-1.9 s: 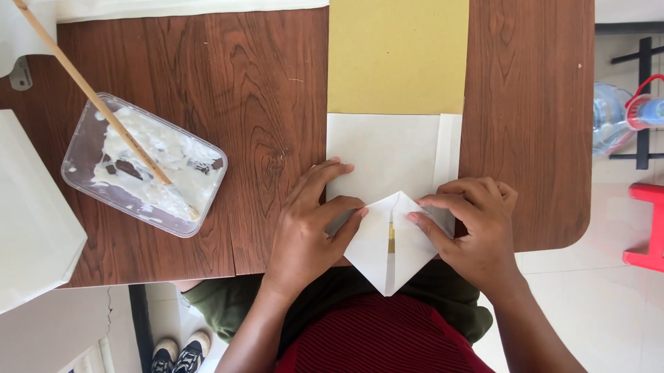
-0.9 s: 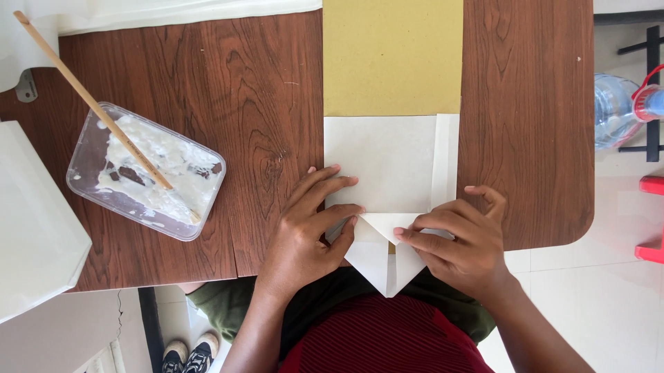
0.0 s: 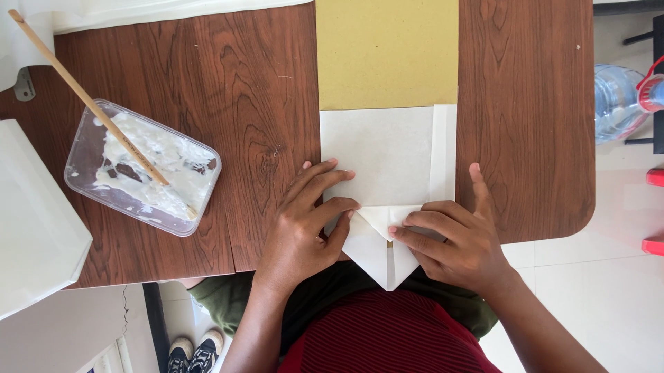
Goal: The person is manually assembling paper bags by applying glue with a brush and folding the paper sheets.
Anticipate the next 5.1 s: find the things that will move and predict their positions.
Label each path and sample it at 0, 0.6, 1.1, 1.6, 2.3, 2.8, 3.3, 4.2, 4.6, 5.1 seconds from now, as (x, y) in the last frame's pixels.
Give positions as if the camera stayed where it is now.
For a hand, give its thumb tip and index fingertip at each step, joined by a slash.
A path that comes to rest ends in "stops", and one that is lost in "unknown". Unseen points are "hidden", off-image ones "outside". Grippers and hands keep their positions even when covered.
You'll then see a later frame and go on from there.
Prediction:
wooden glue brush: (103, 116) (103, 116) (103, 116) (103, 116) (103, 116) (103, 116) (103, 116) (201, 143) (201, 94) (250, 113)
left hand: (345, 208)/(355, 208) (391, 229)/(359, 213) (339, 229)/(356, 211) (335, 231)/(355, 212) (325, 306)/(319, 308) (303, 317)/(298, 314) (154, 243)/(146, 246) (162, 237)/(110, 227) (161, 238)/(108, 227) (171, 241)/(107, 237)
right hand: (398, 228)/(394, 232) (398, 250)/(397, 239) (398, 258)/(393, 226) (389, 275)/(386, 234) (482, 258)/(472, 245) (390, 294)/(375, 283) (69, 152)/(86, 132) (167, 153)/(172, 137) (174, 101)/(191, 94) (233, 114)/(256, 101)

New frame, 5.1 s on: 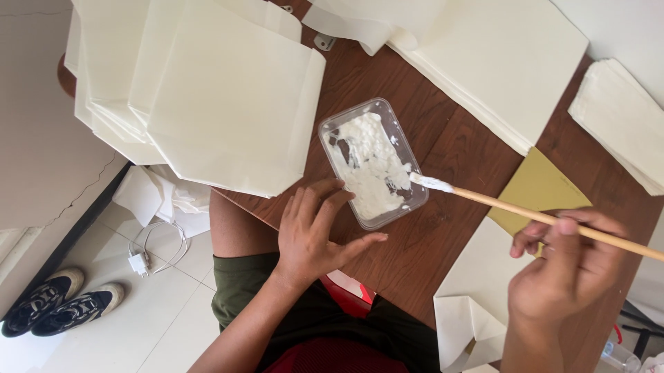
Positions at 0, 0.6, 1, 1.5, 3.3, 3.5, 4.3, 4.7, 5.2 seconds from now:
white paper bag: (479, 285) (479, 285) (479, 285) (479, 285) (512, 274) (511, 258) (510, 198) stops
yellow cardboard template: (539, 189) (539, 189) (539, 189) (539, 189) (630, 211) (627, 205) (611, 180) stops
wooden glue brush: (548, 220) (500, 258) (558, 274) outside outside outside outside outside outside
left hand: (388, 236)/(347, 197) (386, 231)/(347, 196) (390, 238)/(356, 207) (504, 299)/(505, 262) (560, 202)/(599, 149) unknown
right hand: (565, 222)/(567, 221) (475, 236)/(478, 240) (570, 283)/(563, 277) outside outside outside outside outside/(566, 370) outside

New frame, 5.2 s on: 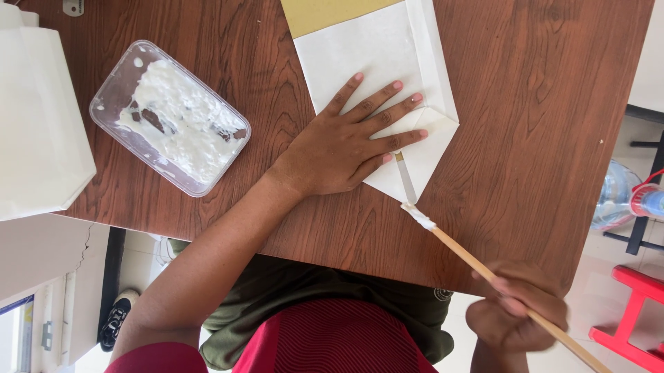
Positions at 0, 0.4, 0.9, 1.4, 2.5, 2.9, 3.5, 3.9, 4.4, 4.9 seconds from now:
white paper bag: (378, 86) (379, 85) (381, 85) (381, 85) (381, 87) (381, 87) (381, 87) (383, 89) (379, 102) (374, 104)
wooden glue brush: (514, 297) (519, 290) (524, 291) (546, 277) (526, 284) (532, 303) (539, 297) (549, 296) (520, 301) (546, 313)
left hand: (393, 156)/(428, 132) (395, 156)/(430, 131) (395, 155)/(431, 132) (396, 154)/(431, 132) (395, 155)/(431, 132) (396, 154)/(431, 132) (396, 156)/(432, 132) (396, 158)/(431, 135) (389, 166)/(423, 126) (387, 170)/(418, 128)
right hand: (515, 294)/(506, 281) (503, 270)/(494, 257) (508, 270)/(499, 259) (524, 256)/(515, 245) (507, 265)/(501, 252) (533, 304)/(519, 283) (512, 273)/(501, 253) (516, 270)/(503, 250) (491, 289)/(474, 269) (509, 293)/(490, 276)

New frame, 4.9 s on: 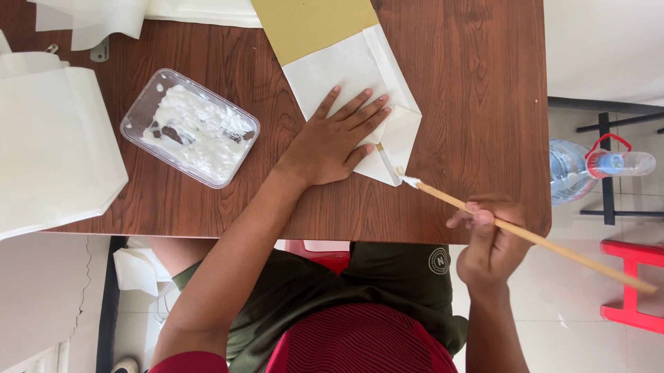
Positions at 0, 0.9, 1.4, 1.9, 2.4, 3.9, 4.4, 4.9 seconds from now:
white paper bag: (353, 95) (339, 137) (336, 136) (355, 156) (356, 168) (351, 161) stops
wooden glue brush: (527, 235) (171, 74) (180, 89) stops
left hand: (373, 147)/(391, 110) (350, 207)/(356, 171) (334, 230)/(331, 191) (339, 239)/(341, 218) (339, 238)/(342, 231) (355, 226)/(345, 221) (352, 216)/(345, 218) (351, 213)/(349, 216)
right hand: (490, 214)/(474, 210) (127, 60)/(166, 70) (348, 156)/(346, 142) (382, 246)/(389, 220) (383, 240)/(388, 228) (381, 218)/(386, 222) (379, 216)/(385, 219) (379, 212)/(381, 210)

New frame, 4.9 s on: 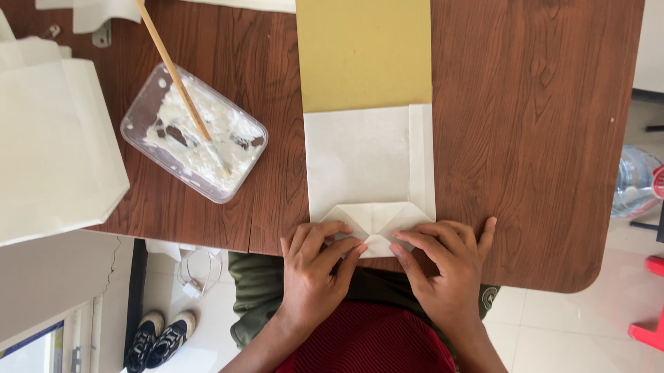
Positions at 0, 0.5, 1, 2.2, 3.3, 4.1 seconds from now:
white paper bag: (370, 179) (371, 177) (369, 175) (369, 174) (371, 180) (376, 212)
left hand: (360, 242)/(358, 245) (360, 233)/(357, 235) (357, 231)/(352, 234) (365, 222)/(350, 228) (347, 246)/(351, 233) (348, 269)/(352, 271)
right hand: (393, 243)/(396, 240) (389, 238)/(397, 241) (386, 233)/(395, 237) (384, 228)/(396, 234) (395, 236)/(398, 230) (406, 299)/(414, 288)

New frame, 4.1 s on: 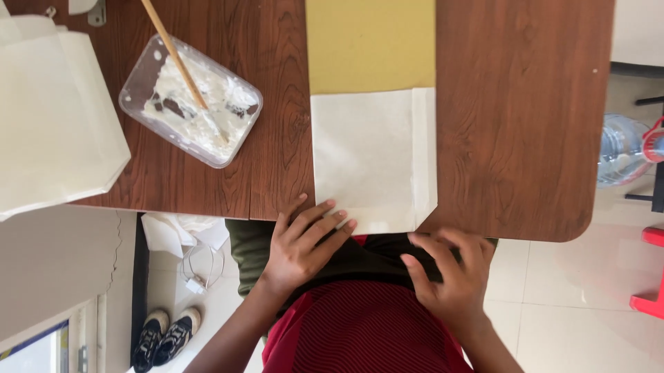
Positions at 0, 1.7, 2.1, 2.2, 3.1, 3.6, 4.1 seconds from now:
white paper bag: (375, 162) hidden (513, 162) (478, 147) outside outside outside
yellow cardboard template: (371, 47) (328, 142) (306, 188) stops
left hand: (350, 225)/(354, 225) (243, 163)/(241, 150) (305, 236)/(304, 258) (293, 299)/(298, 284) outside/(13, 253) (2, 145)/outside outside

